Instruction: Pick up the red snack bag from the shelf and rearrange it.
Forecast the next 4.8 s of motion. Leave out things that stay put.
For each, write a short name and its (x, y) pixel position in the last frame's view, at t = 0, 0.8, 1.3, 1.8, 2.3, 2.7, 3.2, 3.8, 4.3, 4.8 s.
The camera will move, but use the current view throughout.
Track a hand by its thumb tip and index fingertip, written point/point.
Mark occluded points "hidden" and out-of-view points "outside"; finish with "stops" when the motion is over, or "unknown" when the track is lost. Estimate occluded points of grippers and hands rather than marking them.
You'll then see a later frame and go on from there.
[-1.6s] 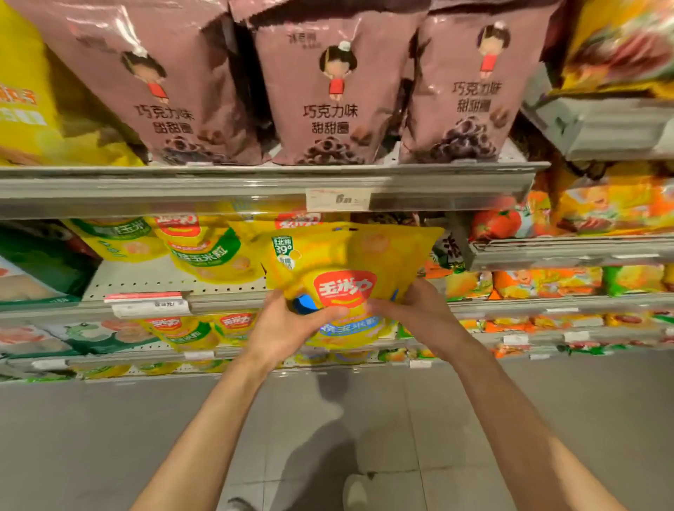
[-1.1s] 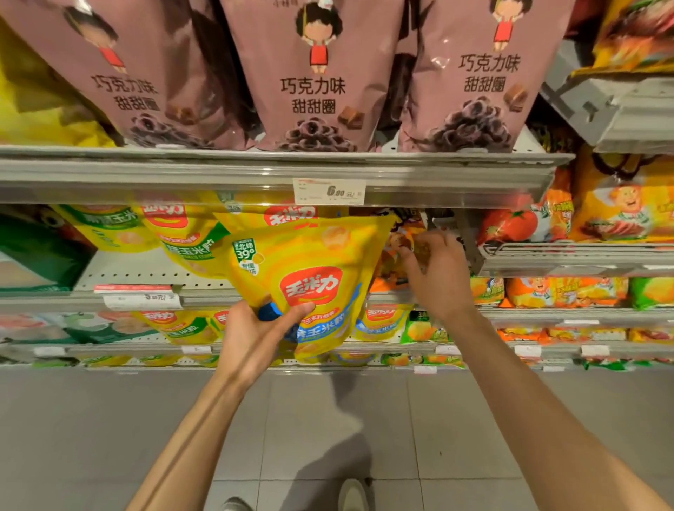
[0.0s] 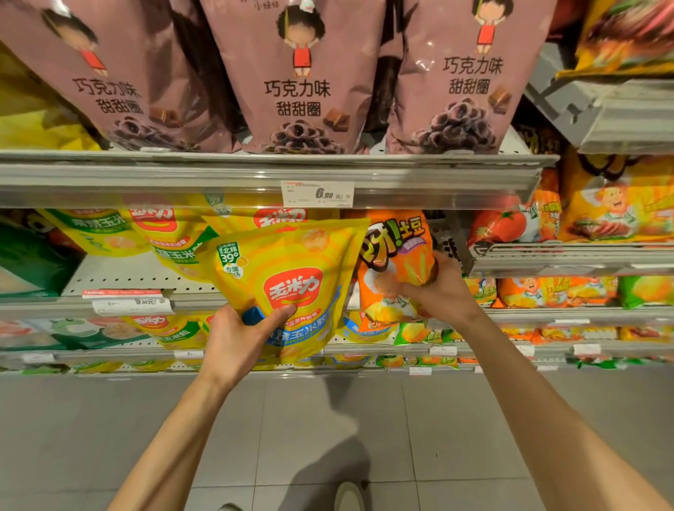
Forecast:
yellow corn snack pouch with blue band: (293, 287) (324, 282) (381, 250) (396, 243) (393, 241) (396, 242) (395, 240) (379, 237) stops
orange potato stick snack bag: (397, 263) (483, 312) (511, 316) (513, 318) (512, 316) (511, 313) (500, 308) (498, 298) (480, 315) (576, 257)
left hand: (289, 306)/(277, 290) (329, 297)/(315, 314) (382, 266)/(375, 270) (399, 253)/(390, 248) (398, 252)/(392, 236) (411, 239)/(402, 248) (410, 236)/(399, 243) (375, 250)/(356, 234) (424, 325)/(412, 294) (508, 257)/(465, 219)
right hand: (387, 288)/(407, 261) (466, 360)/(494, 298) (481, 359)/(519, 309) (484, 361)/(522, 320) (480, 355)/(518, 312) (478, 351)/(522, 309) (471, 346)/(513, 307) (468, 338)/(507, 295) (459, 367)/(487, 304) (526, 339)/(554, 249)

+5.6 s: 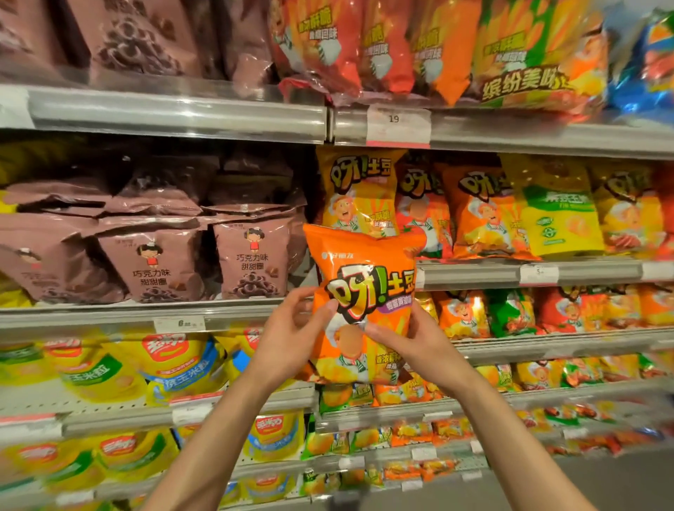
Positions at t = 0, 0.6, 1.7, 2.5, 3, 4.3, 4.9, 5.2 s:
orange potato stick snack bag: (361, 303) (347, 361) (564, 297) (668, 243) (651, 225) (647, 229) (572, 212) (545, 214)
yellow corn snack pouch with green band: (554, 206) (554, 206) (554, 206) (554, 206) (559, 211) (563, 213) (515, 219) (516, 222)
left hand: (333, 303)/(325, 291) (323, 359)/(312, 341) (564, 279)/(534, 278) (581, 225)/(547, 200) (575, 214)/(529, 205) (584, 197)/(538, 189) (535, 207)/(482, 199) (538, 213)/(477, 201)
right hand: (366, 328)/(373, 299) (351, 388)/(359, 346) (596, 317)/(581, 285) outside outside/(660, 214) outside/(659, 218) (601, 189)/(593, 197) (576, 203)/(577, 203)

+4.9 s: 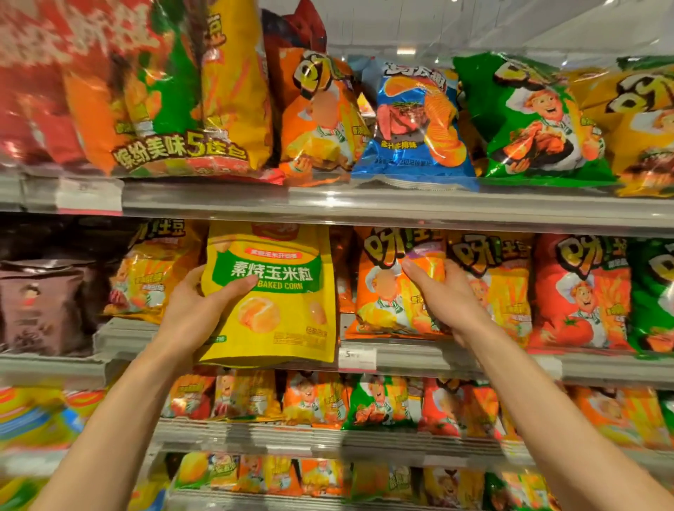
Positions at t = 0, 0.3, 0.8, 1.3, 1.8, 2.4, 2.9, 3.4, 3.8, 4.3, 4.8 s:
yellow corn snack pouch with green band: (270, 292) (272, 295) (290, 311) (291, 362) (140, 407) outside outside outside outside outside outside
left hand: (257, 281)/(237, 267) (254, 289)/(234, 269) (270, 316)/(245, 289) (273, 393)/(241, 370) (81, 474)/(78, 430) outside outside outside outside outside outside
right hand: (404, 260)/(414, 267) (393, 273)/(431, 271) (374, 303)/(384, 299) (318, 406)/(321, 366) (126, 480)/(181, 401) outside outside outside outside outside outside

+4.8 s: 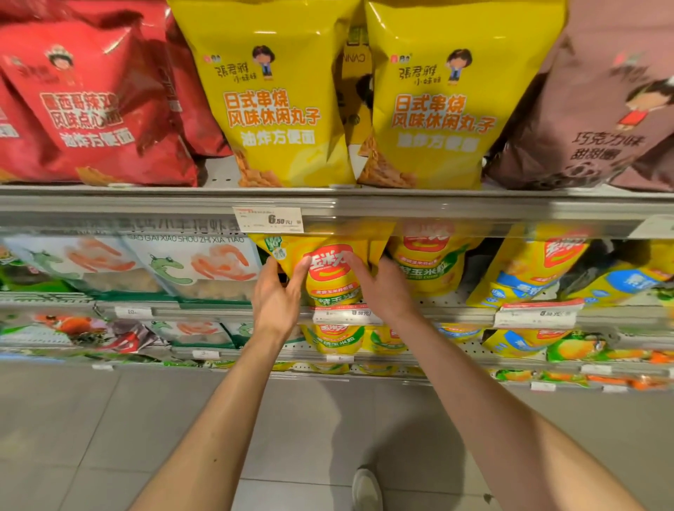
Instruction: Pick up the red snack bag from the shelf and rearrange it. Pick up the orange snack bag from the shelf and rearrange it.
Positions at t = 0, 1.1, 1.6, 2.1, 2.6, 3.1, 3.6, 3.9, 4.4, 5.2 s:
left hand: (308, 256)/(299, 270) (297, 283)/(290, 270) (335, 331)/(326, 312) (602, 339)/(621, 328) outside outside outside outside outside unknown
right hand: (347, 252)/(351, 256) (385, 276)/(391, 266) (519, 366)/(521, 355) outside outside outside outside outside outside unknown

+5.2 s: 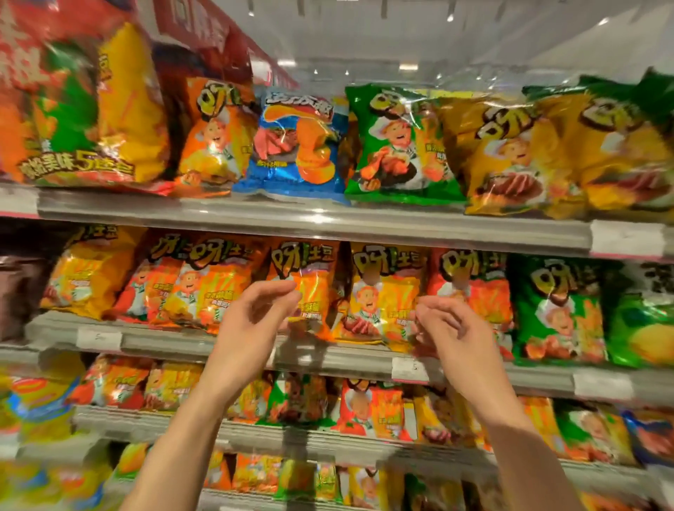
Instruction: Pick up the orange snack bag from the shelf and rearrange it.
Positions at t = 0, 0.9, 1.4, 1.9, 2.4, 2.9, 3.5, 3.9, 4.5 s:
blue potato chip bag: (295, 145) (303, 143) (268, 103) (349, 152) (634, 275) outside outside outside outside
left hand: (297, 293)/(296, 284) (293, 131)/(274, 142) (245, 99)/(231, 98) (307, 153)/(309, 154) (467, 273)/(457, 258) outside outside outside outside
right hand: (418, 308)/(416, 301) (373, 173)/(381, 149) (357, 143)/(368, 126) (346, 152)/(372, 142) outside outside outside outside outside

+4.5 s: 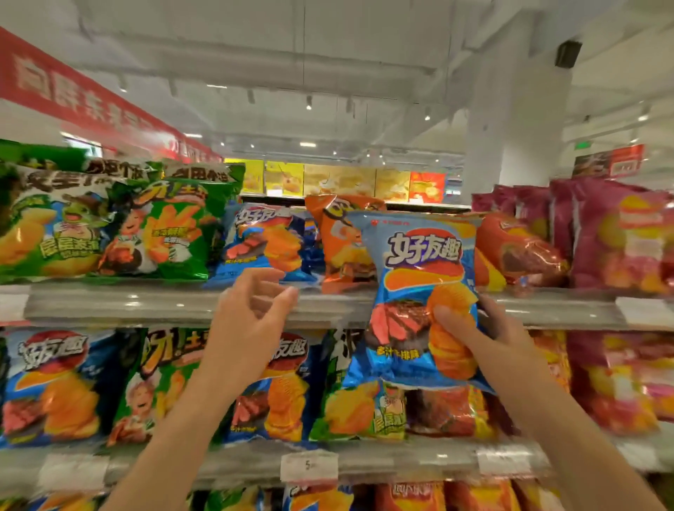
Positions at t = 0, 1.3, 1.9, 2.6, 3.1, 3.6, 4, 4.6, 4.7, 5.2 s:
blue potato chip bag: (418, 300) (378, 210) (350, 241) (345, 255) hidden hidden hidden hidden hidden hidden
orange potato stick snack bag: (342, 240) (258, 210) (256, 227) (58, 350) outside outside outside outside outside outside
left hand: (294, 288)/(287, 280) (244, 197)/(210, 180) (242, 220)/(207, 208) outside outside unknown
right hand: (446, 311)/(442, 287) (395, 202)/(418, 193) (351, 243)/(360, 229) (239, 381)/(232, 381) outside outside outside outside outside outside

